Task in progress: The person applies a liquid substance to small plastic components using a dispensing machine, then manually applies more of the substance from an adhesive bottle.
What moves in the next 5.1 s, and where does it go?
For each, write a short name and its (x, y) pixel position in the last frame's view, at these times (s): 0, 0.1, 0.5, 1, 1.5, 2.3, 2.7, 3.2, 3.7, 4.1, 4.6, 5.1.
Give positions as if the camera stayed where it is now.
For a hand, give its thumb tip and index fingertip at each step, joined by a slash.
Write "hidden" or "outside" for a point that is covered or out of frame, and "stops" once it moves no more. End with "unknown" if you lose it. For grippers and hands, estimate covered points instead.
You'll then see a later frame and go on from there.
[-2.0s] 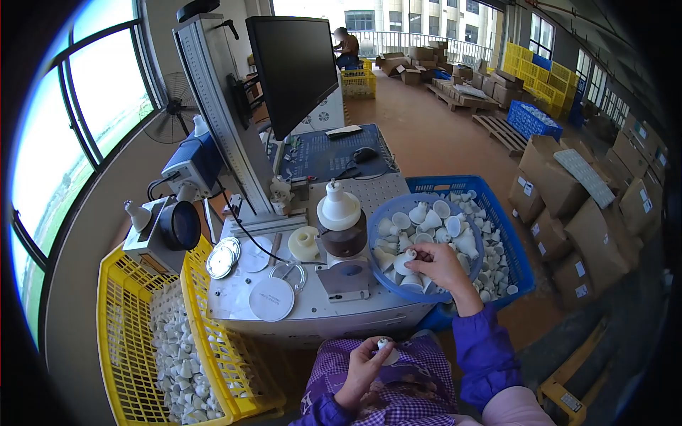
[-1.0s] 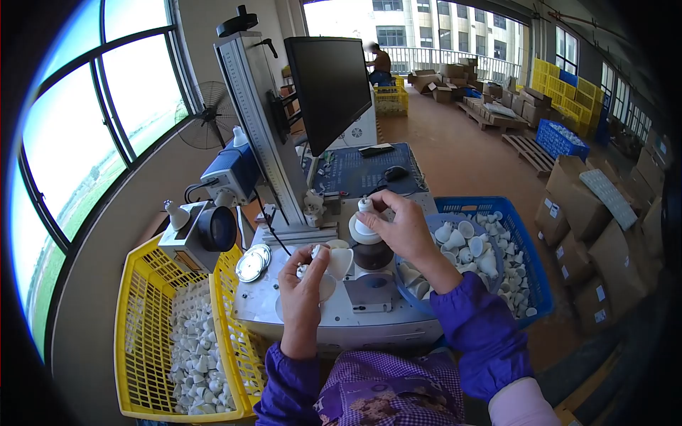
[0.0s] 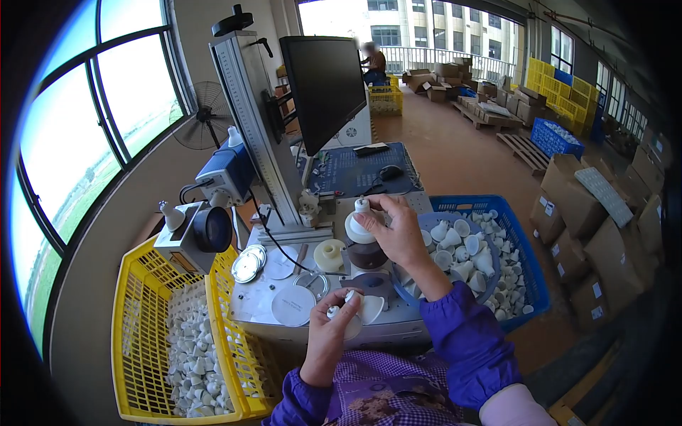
white plastic lamp cup: (343, 322) (344, 322) (347, 317) (360, 324) (371, 329) (361, 268) (322, 243) (210, 330) hidden hidden hidden hidden
white plastic lamp cup: (365, 306) (366, 305) (367, 300) (381, 312) (392, 316) (384, 254) (353, 230) (220, 308) hidden hidden hidden hidden
white plastic lamp cup: hidden hidden hidden hidden (413, 270) (429, 277) (400, 217) (361, 220) stops
left hand: (355, 298)/(359, 295) (357, 299)/(360, 295) (363, 295)/(363, 289) (382, 309)/(379, 300) (394, 315)/(389, 304) (388, 251)/(374, 239) (357, 227)/(349, 220) (209, 307)/(210, 302) (203, 355)/(199, 359) (218, 361)/(207, 359) (207, 355)/(199, 352) (201, 352)/(195, 349)
right hand: (357, 216)/(363, 204) (356, 216)/(364, 204) (378, 214)/(383, 200) (404, 277)/(411, 268) (408, 279)/(413, 268) (428, 279)/(435, 267) (403, 213)/(407, 201) (356, 215)/(364, 201) (349, 217)/(367, 208) (401, 214)/(406, 203) (430, 290)/(442, 285) (425, 290)/(434, 278)

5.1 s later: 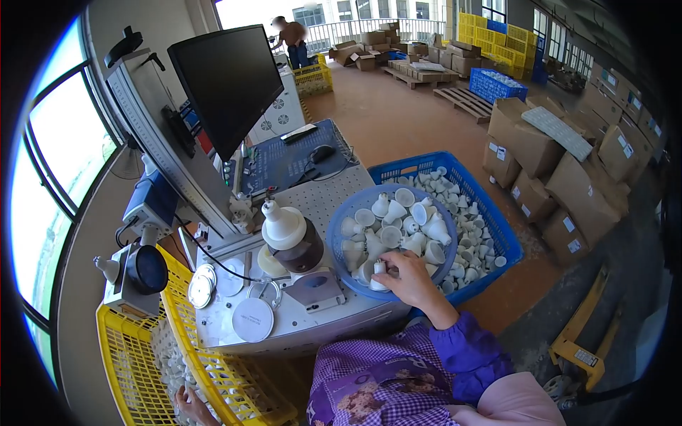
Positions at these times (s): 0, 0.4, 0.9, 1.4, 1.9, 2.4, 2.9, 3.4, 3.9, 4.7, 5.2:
white plastic lamp cup: (280, 222) (280, 222) (280, 222) (252, 294) (280, 315) (301, 321) (312, 333) (327, 337) (337, 342) (269, 228) (252, 311)
white plastic lamp cup: (380, 277) (380, 281) (369, 259) (278, 223) (281, 222) (282, 221) (283, 219) (283, 219) (283, 219) (288, 218) (269, 286)
white plastic lamp cup: hidden hidden hidden hidden hidden hidden hidden hidden (373, 263) (360, 246) (279, 222)
left hand: (187, 388)/(182, 387) (183, 385)/(175, 380) (283, 239)/(260, 219) (245, 292)/(239, 281) (274, 312)/(270, 304) (294, 319)/(291, 310) (306, 329)/(304, 323) (321, 333)/(320, 327) (334, 337)/(331, 330) (275, 218)/(253, 212) (260, 289)/(248, 278)
right hand: (375, 277)/(383, 262) (378, 280)/(380, 266) (366, 261)/(369, 246) (261, 221)/(267, 201) (267, 223)/(271, 204) (270, 221)/(270, 203) (359, 264)/(354, 249) (376, 273)/(369, 262) (368, 266)/(363, 251) (351, 246)/(350, 231) (265, 220)/(270, 205)

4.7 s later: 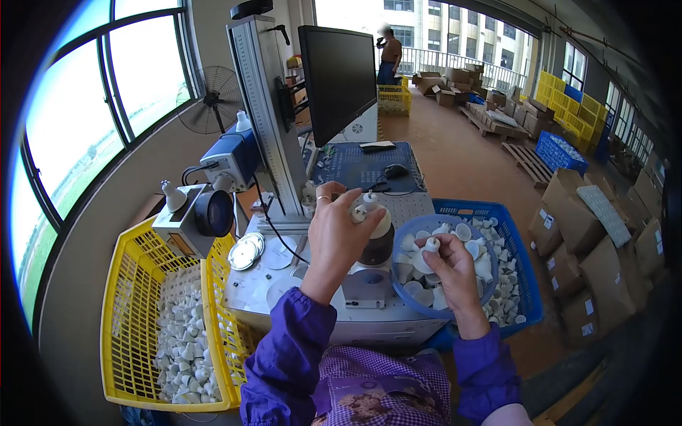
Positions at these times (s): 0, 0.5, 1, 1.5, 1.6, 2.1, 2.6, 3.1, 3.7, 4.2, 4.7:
white plastic lamp cup: (360, 216) (317, 282) (328, 306) (348, 323) (347, 329) (367, 344) (367, 346) (378, 332) (370, 209) (306, 226) (297, 305)
white plastic lamp cup: (374, 214) (336, 266) (352, 293) (369, 312) (368, 321) (385, 337) (386, 339) (399, 327) (392, 218) (335, 210) (323, 290)
white plastic lamp cup: (427, 257) (367, 214) (368, 215) (370, 214) (370, 213) (370, 213) (370, 213) (370, 213) hidden hidden (329, 276)
white plastic lamp cup: hidden hidden hidden hidden hidden hidden (429, 298) (422, 290) (433, 263) (386, 211) (368, 215)
left hand: (373, 208)/(353, 197) (339, 264)/(328, 252) (349, 291)/(343, 282) (371, 311)/(366, 303) (371, 318)/(365, 310) (388, 335)/(384, 328) (387, 337)/(382, 328) (402, 326)/(397, 314) (399, 204)/(382, 207) (329, 195)/(331, 193) (312, 284)/(318, 280)
right hand: (426, 252)/(427, 240) (363, 207)/(368, 197) (364, 209)/(370, 196) (370, 210)/(377, 198) (403, 207)/(406, 196) (434, 298)/(447, 294) (435, 301)/(438, 292) (428, 284)/(433, 278) (434, 260)/(431, 247) (385, 203)/(388, 193) (360, 208)/(372, 196)

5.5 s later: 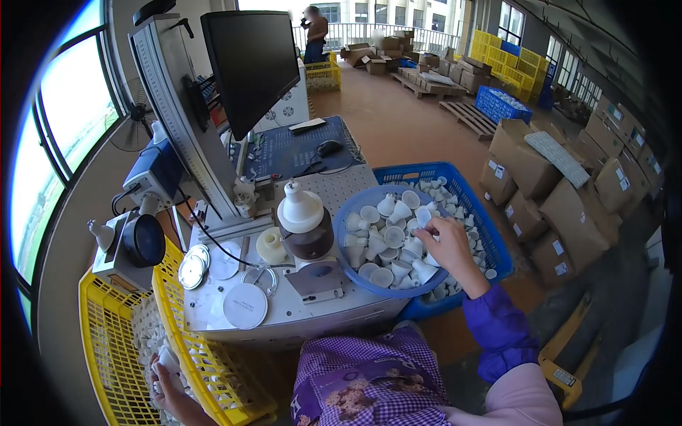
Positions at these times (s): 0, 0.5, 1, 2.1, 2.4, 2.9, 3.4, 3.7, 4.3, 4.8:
white plastic lamp cup: (298, 203) (298, 203) (298, 203) (261, 224) (263, 267) (285, 287) (301, 295) (309, 300) (333, 323) (335, 332)
white plastic lamp cup: hidden (412, 241) (403, 249) (306, 201) (296, 205) stops
left hand: (157, 367)/(160, 357) (168, 379)/(163, 375) (181, 370)/(172, 365) (262, 215)/(260, 205) (257, 263)/(254, 249) (276, 283)/(273, 271) (295, 290)/(294, 280) (307, 294)/(308, 284) (331, 316)/(331, 307) (337, 326)/(336, 317)
right hand: (418, 235)/(427, 226) (403, 250)/(409, 231) (407, 247)/(401, 235) (304, 192)/(312, 179) (285, 202)/(296, 186) (286, 204)/(292, 186) (288, 201)/(293, 183) (289, 202)/(292, 182) (414, 280)/(397, 267) (408, 260)/(397, 245)

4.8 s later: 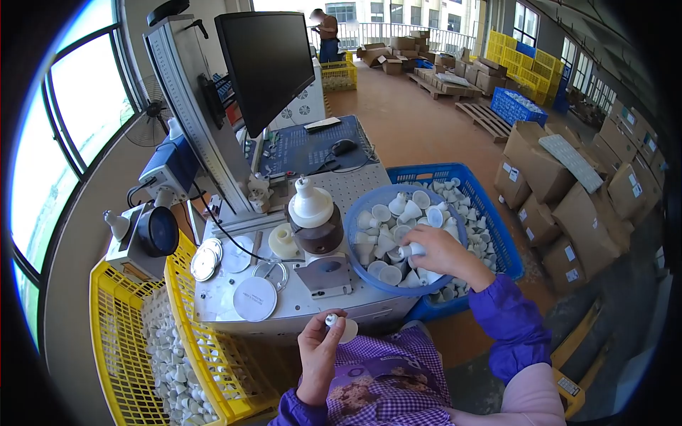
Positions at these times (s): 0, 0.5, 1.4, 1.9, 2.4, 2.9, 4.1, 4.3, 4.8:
white plastic lamp cup: (341, 327) (350, 329) (275, 206) (285, 294) (309, 309) (331, 335) (348, 341) (325, 302) (288, 202)
white plastic lamp cup: (309, 200) (309, 200) (294, 197) (301, 276) (329, 296) (349, 323) (366, 330) (347, 286) (318, 203)
white plastic lamp cup: (413, 249) (405, 251) (341, 195) (312, 201) (312, 200) (311, 200) (311, 200) (311, 200) (283, 230)
white plastic lamp cup: hidden hidden hidden hidden hidden hidden (399, 267) (399, 265) (356, 190)
left hand: (342, 320)/(342, 312) (348, 325)/(347, 314) (292, 194)/(276, 185) (294, 275)/(288, 268) (322, 297)/(318, 292) (345, 321)/(343, 317) (366, 331)/(359, 321) (345, 289)/(333, 275) (315, 198)/(303, 191)
right hand: (416, 259)/(406, 244) (400, 254)/(397, 239) (333, 195)/(341, 182) (295, 200)/(309, 185) (295, 199)/(310, 185) (419, 262)/(431, 256) (398, 263)/(396, 250) (399, 261)/(397, 248) (358, 181)/(356, 162)

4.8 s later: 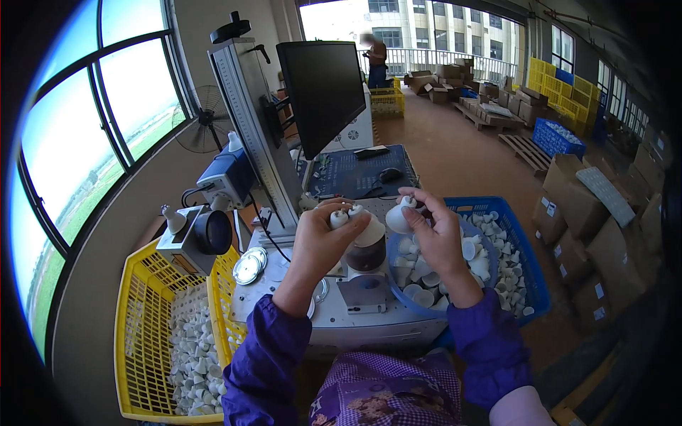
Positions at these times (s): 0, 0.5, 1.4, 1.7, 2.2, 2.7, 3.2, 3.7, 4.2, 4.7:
white plastic lamp cup: (340, 222) (271, 303) (291, 341) (239, 351) hidden hidden hidden hidden hidden hidden
white plastic lamp cup: (367, 225) (294, 286) (311, 328) (252, 334) hidden hidden hidden hidden hidden hidden
white plastic lamp cup: (332, 246) (304, 271) (321, 316) (262, 326) hidden hidden hidden hidden hidden hidden
white plastic lamp cup: (401, 216) (359, 221) (358, 222) (358, 222) (358, 222) (358, 222) (358, 222) (358, 219) (314, 272) (323, 291)
white plastic lamp cup: hidden hidden hidden hidden hidden (452, 276) (437, 283) (412, 241) (356, 222) (357, 223)
left hand: (366, 220)/(355, 213) (285, 284)/(288, 275) (304, 326)/(308, 318) (242, 335)/(244, 325) (205, 349)/(205, 347) (242, 342)/(238, 337) (322, 323)/(319, 314) (362, 211)/(350, 199) (310, 265)/(310, 255) (319, 286)/(319, 276)
right hand: (404, 208)/(403, 192) (353, 218)/(353, 203) (350, 219)/(356, 202) (439, 222)/(439, 216) (471, 298)/(467, 285) (447, 282)/(450, 268) (435, 283)/(437, 271) (410, 240)/(417, 230) (347, 220)/(361, 210) (346, 221)/(360, 207)

